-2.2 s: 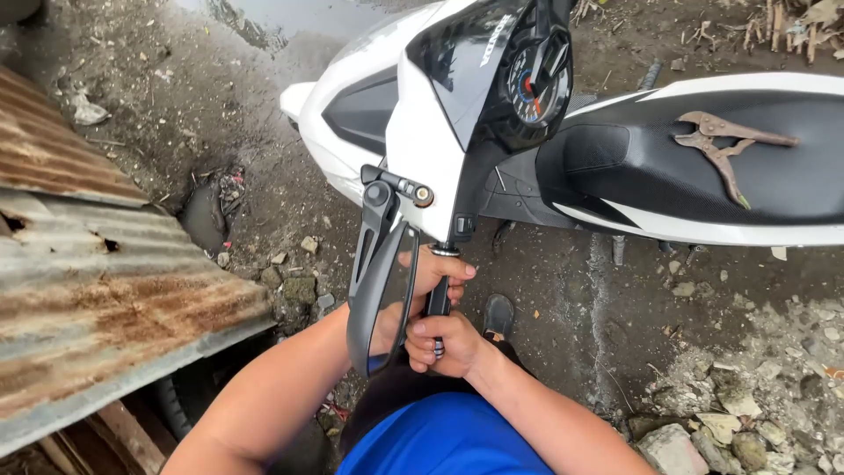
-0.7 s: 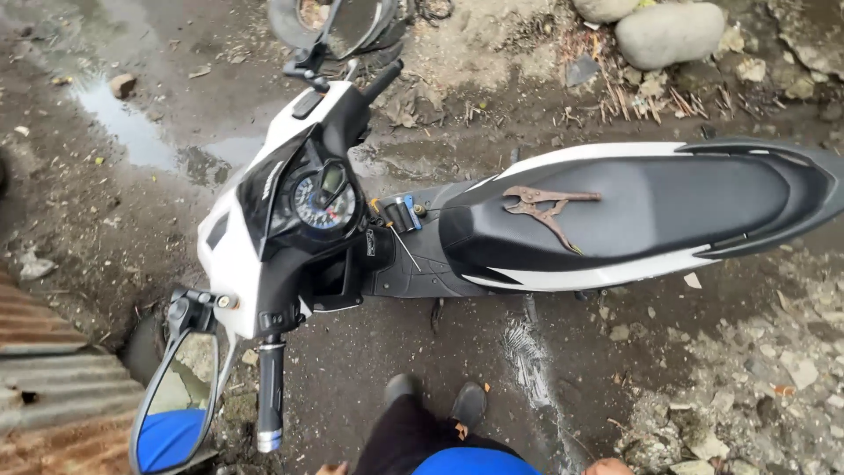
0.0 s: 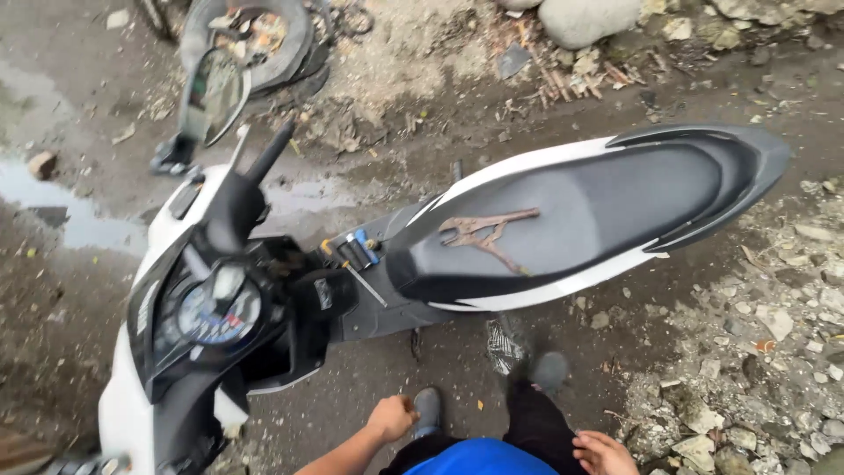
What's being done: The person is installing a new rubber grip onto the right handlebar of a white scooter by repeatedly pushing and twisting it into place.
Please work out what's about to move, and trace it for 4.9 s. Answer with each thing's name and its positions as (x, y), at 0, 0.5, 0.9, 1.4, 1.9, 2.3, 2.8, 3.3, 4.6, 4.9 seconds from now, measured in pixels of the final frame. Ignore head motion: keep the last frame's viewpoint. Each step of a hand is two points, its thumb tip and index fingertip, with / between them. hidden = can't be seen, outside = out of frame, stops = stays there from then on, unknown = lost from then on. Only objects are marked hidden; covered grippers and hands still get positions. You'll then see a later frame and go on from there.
black rubber grip with chrome ends: (359, 251) (359, 251) (359, 251) (359, 251) (359, 251) (359, 251) (359, 251) (359, 251) (355, 245) (338, 214)
left hand: (422, 410)/(416, 408) (722, 189)/(715, 180) (784, 116)/(752, 124) (767, 107)/(734, 107) (731, 88)/(700, 110) (693, 96)/(695, 116) (644, 104)/(684, 112) (472, 84)/(480, 101) (388, 199)/(390, 208) (378, 224)/(379, 248)
right hand: (578, 433)/(576, 428) (736, 337)/(727, 332) outside/(841, 215) outside (821, 0)/(812, 8) outside/(677, 2) (492, 5)/(487, 12) (369, 97)/(368, 104) (357, 232)/(348, 235) (351, 201)/(346, 206)

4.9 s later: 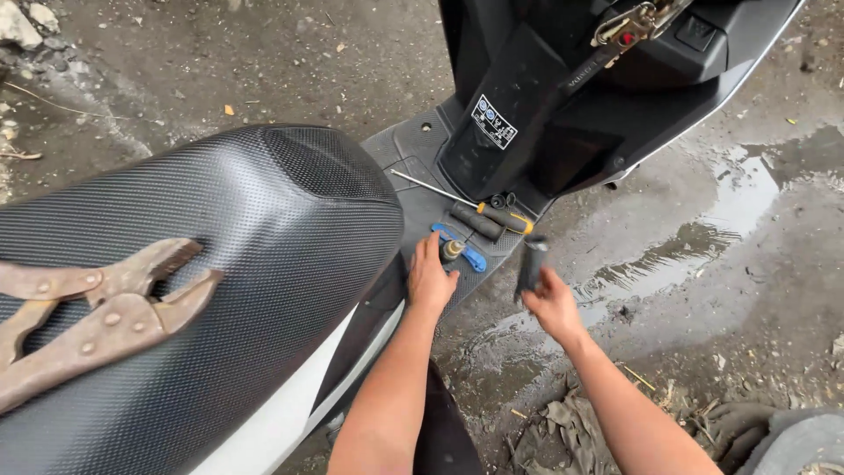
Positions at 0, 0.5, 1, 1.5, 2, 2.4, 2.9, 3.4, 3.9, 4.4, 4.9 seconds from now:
black rubber grip with chrome ends: (531, 268) (702, 460) hidden hidden hidden hidden hidden hidden hidden hidden hidden
small dark bottle with nozzle: (450, 252) (473, 330) hidden hidden hidden hidden hidden hidden hidden hidden hidden
left hand: (456, 276)/(437, 237) (487, 336)/(472, 307) unknown
right hand: (519, 297)/(525, 286) (625, 425)/(606, 386) outside unknown

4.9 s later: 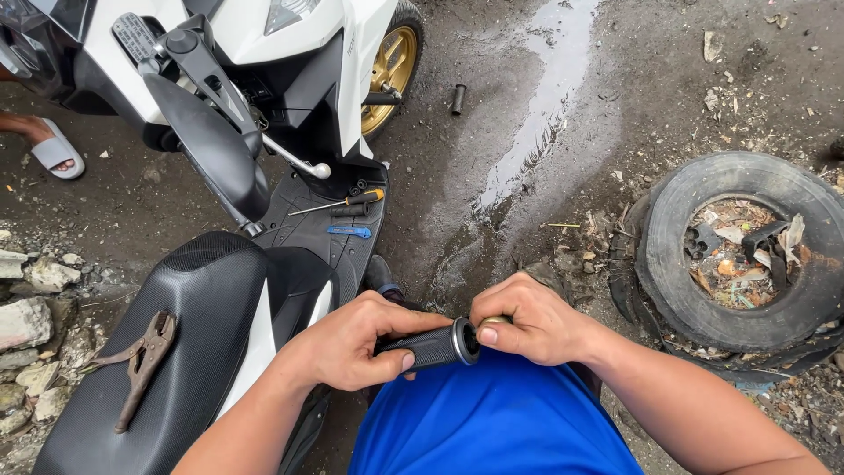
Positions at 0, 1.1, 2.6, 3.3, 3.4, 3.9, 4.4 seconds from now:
black rubber grip with chrome ends: (419, 350) (412, 370) (472, 351) (522, 307) (550, 300) (630, 291) (626, 296)
small dark bottle with nozzle: (496, 327) (493, 333) (554, 331) (616, 301) (631, 309) (718, 336) (706, 322)
left hand: (411, 356)/(457, 323) (423, 372)/(461, 359) (499, 347)/(492, 371) (548, 320)/(550, 300) (577, 311)/(577, 294) (642, 301)/(626, 279) (634, 306)/(622, 284)
right hand: (476, 332)/(489, 340) (475, 344)/(488, 348) (544, 335)/(542, 345) (611, 326)/(610, 289) (618, 323)/(632, 295) (706, 334)/(722, 334) (699, 319)/(721, 328)

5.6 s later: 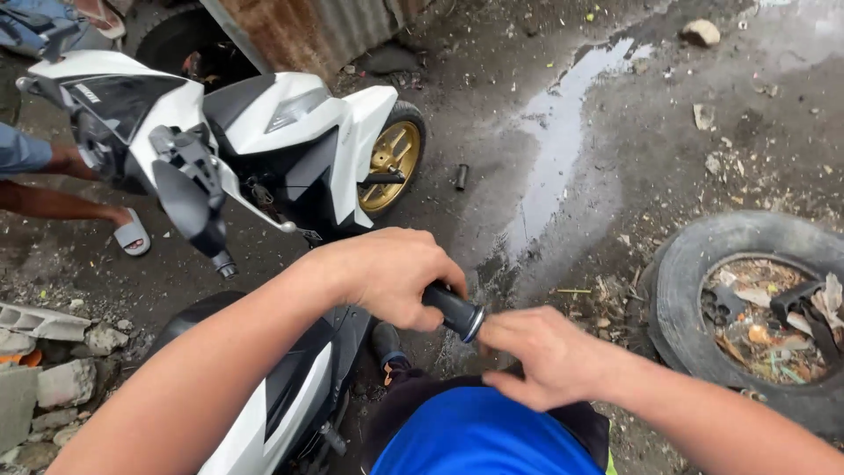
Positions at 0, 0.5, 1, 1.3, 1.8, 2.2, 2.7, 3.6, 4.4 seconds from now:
black rubber grip with chrome ends: (438, 302) (356, 335) (348, 324) (343, 376) (287, 350) (264, 351) (279, 355) (292, 363) (304, 343)
left hand: (433, 316)/(448, 308) (372, 337)/(367, 351) (348, 329)/(354, 322) (334, 395)/(351, 359) (305, 349)/(303, 348) (279, 356)/(267, 332) (289, 363)/(283, 333) (300, 376)/(296, 344) (312, 338)/(324, 321)
right hand: (487, 377)/(485, 355) (445, 335)/(439, 332) (401, 386)/(364, 364) (406, 378)/(400, 380) (381, 378)/(338, 371) (394, 394)/(346, 357) (342, 376)/(308, 346) (349, 371)/(312, 352) (367, 375)/(326, 357)

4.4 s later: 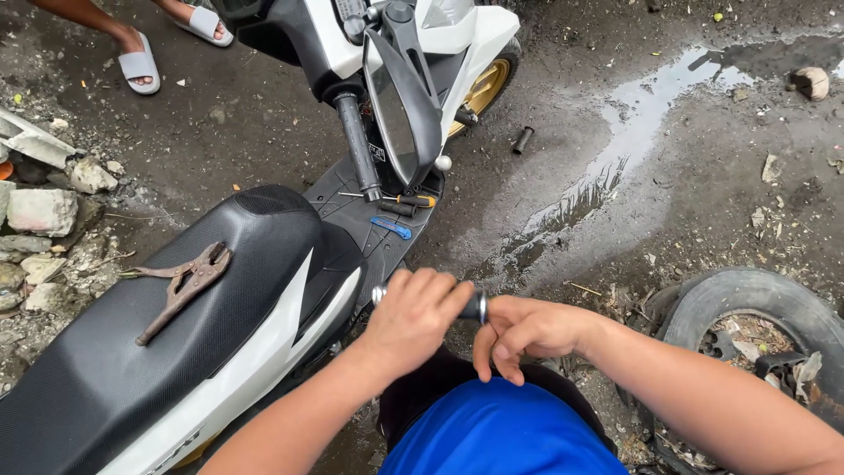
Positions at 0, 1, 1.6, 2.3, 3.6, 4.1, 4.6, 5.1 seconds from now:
black rubber grip with chrome ends: (435, 302) (381, 260) (390, 249) (384, 249) (388, 250) (396, 245) (385, 240) (361, 244)
left hand: (450, 302)/(466, 287) (393, 233)/(387, 235) (392, 201)/(395, 209) (355, 204)/(389, 203) (393, 185)/(386, 205) (403, 186)/(401, 188) (347, 168)/(386, 184) (321, 212)/(360, 202)
right hand: (506, 360)/(448, 321) (526, 310)/(497, 285) (462, 273)/(469, 238) (517, 303)/(506, 309) (380, 167)/(385, 150) (379, 173)/(387, 162) (404, 175)/(428, 137) (576, 290)/(558, 300)

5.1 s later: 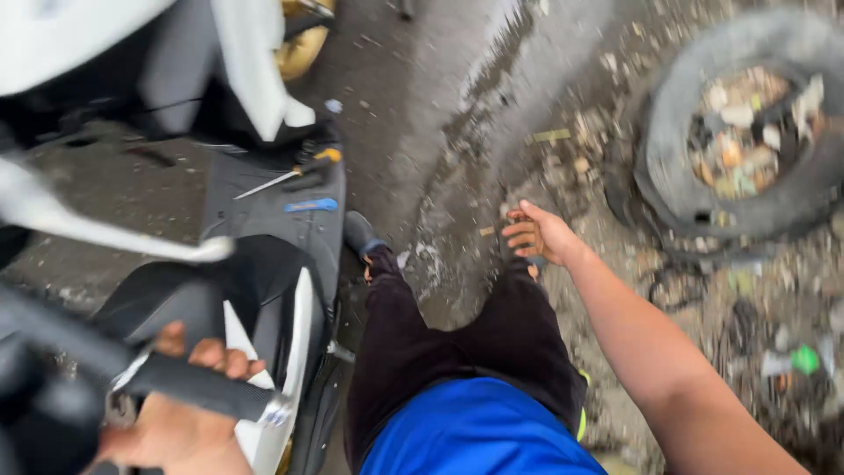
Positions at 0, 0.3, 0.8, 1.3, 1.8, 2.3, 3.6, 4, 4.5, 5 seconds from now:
black rubber grip with chrome ends: (204, 388) (198, 389) (187, 390) (177, 391) (188, 381) (200, 375) (227, 347) (208, 350) (213, 385) (200, 388)
left hand: (102, 423)/(174, 329) (164, 268)/(179, 232) (109, 330)/(126, 310) (116, 345)/(141, 355) (128, 366)/(139, 321) (115, 389)/(166, 318) (21, 266)/(82, 255) (37, 222)/(53, 245) (56, 238)/(63, 262) (74, 240)/(83, 262)
right hand: (520, 199)/(507, 215) (542, 286)/(526, 278) (514, 295)/(522, 308) (525, 315)/(527, 314) (546, 310)/(558, 349) (537, 300)/(543, 283) (206, 387)/(233, 308) (174, 369)/(214, 341) (160, 377)/(195, 364) (145, 366)/(174, 377)

